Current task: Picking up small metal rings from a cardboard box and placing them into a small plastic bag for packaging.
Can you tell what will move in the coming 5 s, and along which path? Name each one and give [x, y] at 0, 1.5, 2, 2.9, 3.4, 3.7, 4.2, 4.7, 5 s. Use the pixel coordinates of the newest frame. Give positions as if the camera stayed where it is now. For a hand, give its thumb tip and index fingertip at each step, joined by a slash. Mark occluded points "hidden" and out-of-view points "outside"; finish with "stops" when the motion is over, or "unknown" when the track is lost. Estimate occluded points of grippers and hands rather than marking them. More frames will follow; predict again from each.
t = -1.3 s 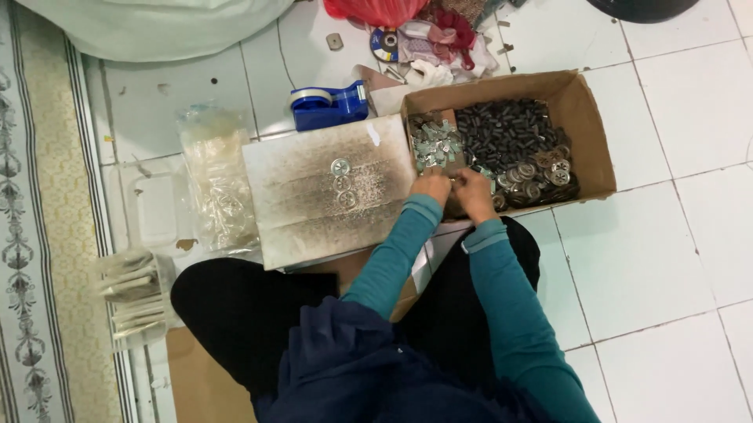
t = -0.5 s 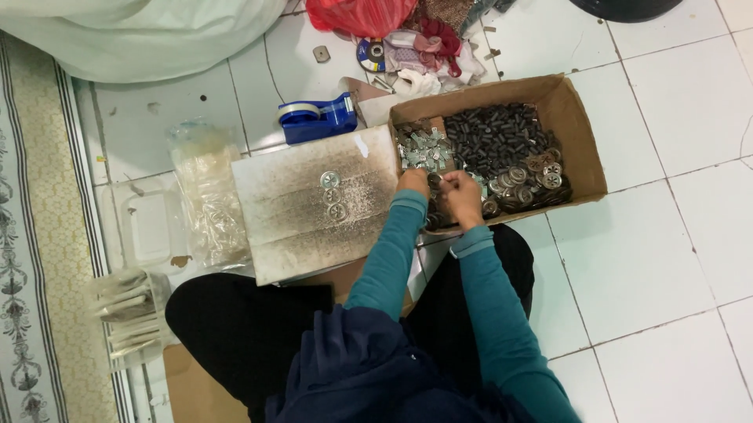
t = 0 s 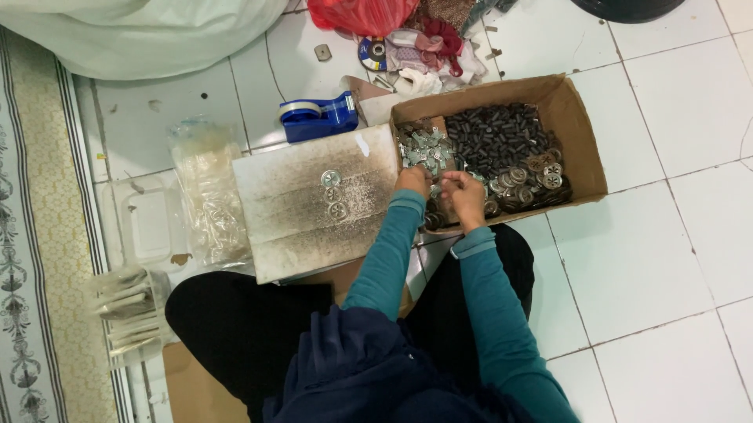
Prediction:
silver metal ring: [434, 189] [433, 186] [430, 183] [362, 219] [345, 235] stops
silver metal ring: hidden hidden hidden hidden hidden hidden [417, 165] [347, 170] [340, 173]
left hand: [427, 180]/[427, 180] [422, 181]/[427, 174] [423, 182]/[429, 168] [362, 218]/[362, 208] [434, 196]/[434, 197] [436, 193]/[436, 196] [405, 174]/[402, 160] [337, 184]/[329, 177] [343, 178]/[331, 165]
right hand: [445, 183]/[443, 177] [447, 185]/[445, 179] [437, 183]/[437, 175] [375, 210]/[378, 203] [447, 192]/[443, 185] [444, 196]/[445, 198] [422, 169]/[421, 165] [346, 171]/[347, 165] [361, 165]/[361, 157]

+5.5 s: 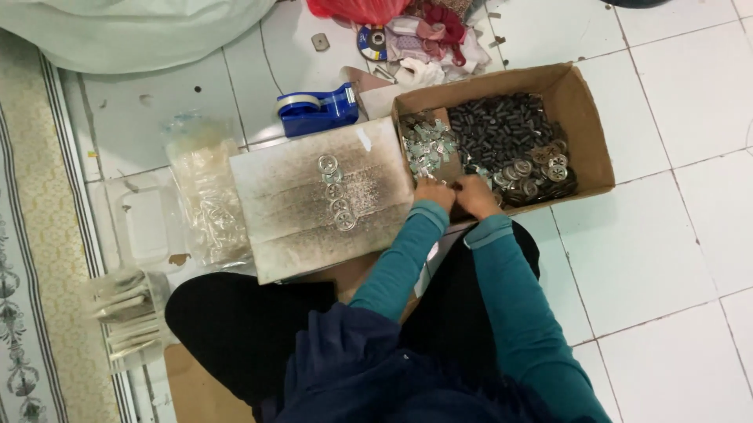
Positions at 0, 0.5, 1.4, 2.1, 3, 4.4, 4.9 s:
left hand: [440, 197]/[440, 201] [428, 194]/[428, 201] [325, 177]/[321, 170] [387, 174]/[391, 167] [421, 191]/[423, 192] [428, 185]/[434, 180] [426, 183]/[434, 176]
right hand: [454, 191]/[454, 188] [449, 198]/[446, 194] [340, 169]/[340, 161] [410, 161]/[411, 153] [441, 197]/[439, 196] [439, 180]/[438, 176] [434, 183]/[434, 173]

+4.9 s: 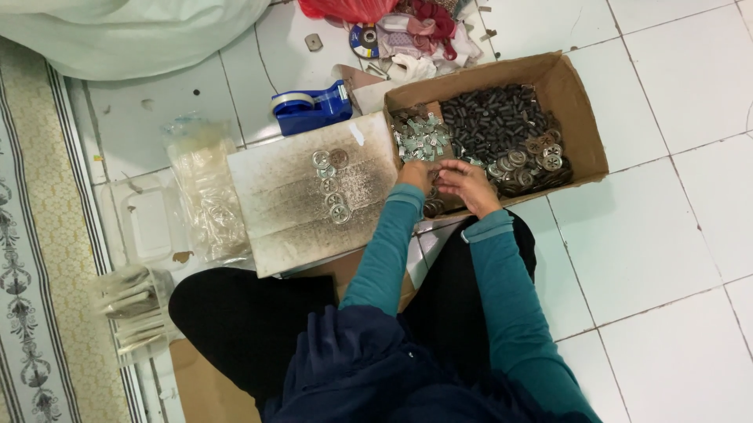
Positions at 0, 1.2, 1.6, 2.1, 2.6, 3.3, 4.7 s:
silver metal ring: [434, 176] [426, 176] [344, 179] [337, 180] [331, 175] stops
silver metal ring: hidden hidden hidden hidden hidden [423, 168] [330, 188]
left hand: [431, 174]/[439, 167] [434, 184]/[434, 167] [345, 185]/[340, 169] [335, 184]/[335, 170] [426, 183]/[428, 184] [411, 184]/[419, 170] [417, 200]/[416, 203]
right hand: [439, 173]/[439, 163] [431, 175]/[435, 149] [349, 179]/[348, 157] [350, 172]/[346, 152] [432, 188]/[432, 189] [428, 170]/[427, 158] [442, 198]/[440, 196]

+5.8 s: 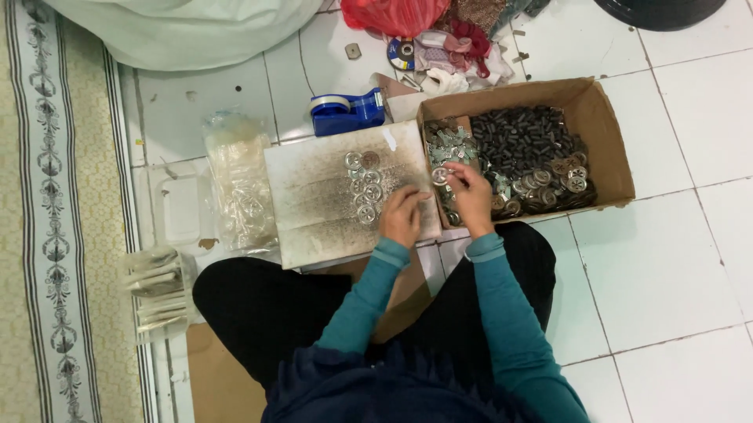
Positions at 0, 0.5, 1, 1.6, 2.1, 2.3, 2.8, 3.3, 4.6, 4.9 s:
silver metal ring: [441, 176] [378, 197] [380, 193] [380, 193] [380, 193] [380, 193] [380, 193] [380, 193] [380, 193] hidden
silver metal ring: hidden hidden hidden hidden [469, 179] [468, 175] [461, 177] [391, 199] [379, 207] [379, 207]
left hand: [415, 206]/[428, 195] [369, 205]/[375, 196] [460, 193]/[463, 196] [453, 199]/[454, 195] [454, 198]/[462, 180] [457, 194]/[466, 178] [449, 190]/[453, 182] [370, 209]/[378, 200] [455, 205]/[460, 192] [394, 203]/[381, 178]
right hand: [445, 179]/[444, 164] [381, 191]/[377, 181] [472, 192]/[468, 186] [467, 200]/[462, 202] [473, 184]/[471, 171] [471, 186]/[471, 170] [464, 177]/[465, 167] [391, 195]/[392, 190] [460, 186]/[461, 182] [416, 195]/[419, 178]

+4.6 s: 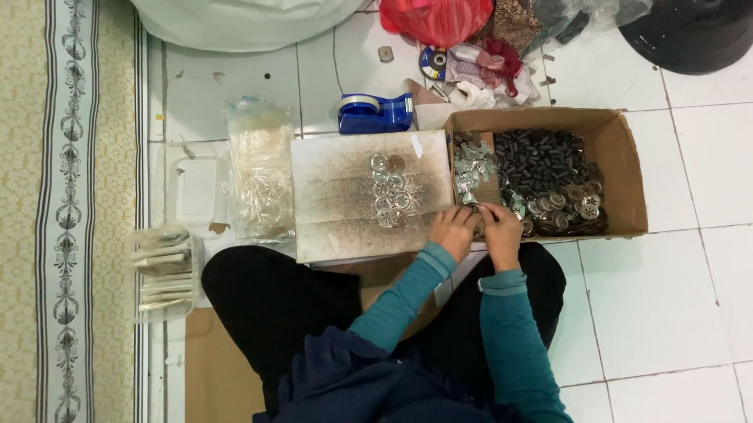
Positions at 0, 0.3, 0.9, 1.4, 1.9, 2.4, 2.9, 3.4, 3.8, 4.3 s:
small clear plastic bag: hidden hidden hidden hidden hidden [269, 224] [288, 220] [267, 265] [294, 258] [364, 219]
left hand: [471, 227]/[479, 214] [413, 218]/[404, 192] [395, 230]/[380, 204] [278, 218]/[273, 206] [254, 220]/[256, 208] [251, 216]/[253, 208] [285, 218]/[272, 198] [253, 276]/[257, 247] [241, 279]/[249, 248] [369, 222]/[348, 193]
right hand: [480, 209]/[481, 205] [437, 214]/[442, 197] [399, 227]/[408, 202] [287, 228]/[282, 214] [285, 201]/[286, 207] [276, 214]/[281, 214] [308, 251]/[309, 249] [344, 228]/[341, 220] [365, 225]/[367, 225] [362, 241]/[369, 241]

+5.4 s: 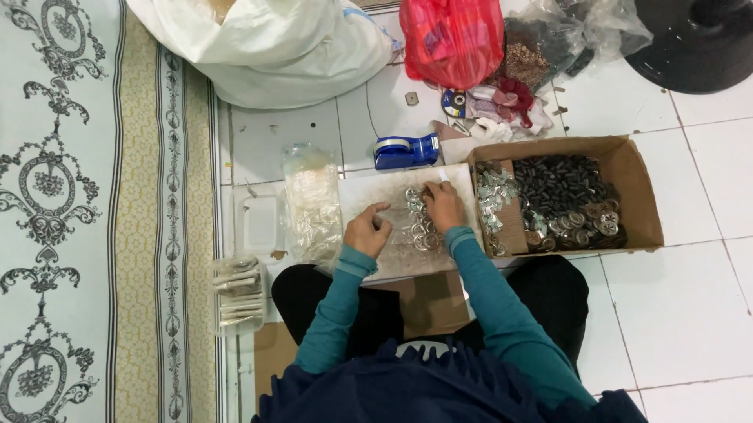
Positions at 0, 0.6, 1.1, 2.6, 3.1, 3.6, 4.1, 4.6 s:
silver metal ring: [412, 195] [412, 195] [412, 195] [389, 203] hidden hidden hidden hidden
brownish metal ring: [427, 193] [425, 205] [381, 263] hidden hidden hidden hidden hidden
silver metal ring: hidden hidden hidden hidden hidden [438, 234] [442, 233] [378, 214]
left hand: [385, 225]/[387, 207] [387, 213]/[383, 214] [385, 217]/[385, 212] [373, 215]/[387, 197] [368, 217]/[383, 196] [374, 217]/[385, 196] [374, 217]/[387, 196] [367, 213]/[381, 190]
right hand: [425, 196]/[427, 184] [430, 210]/[433, 207] [409, 219]/[403, 214] [395, 205]/[395, 198] [441, 201]/[434, 197] [431, 241]/[445, 230] [439, 235]/[445, 231] [383, 208]/[381, 201]

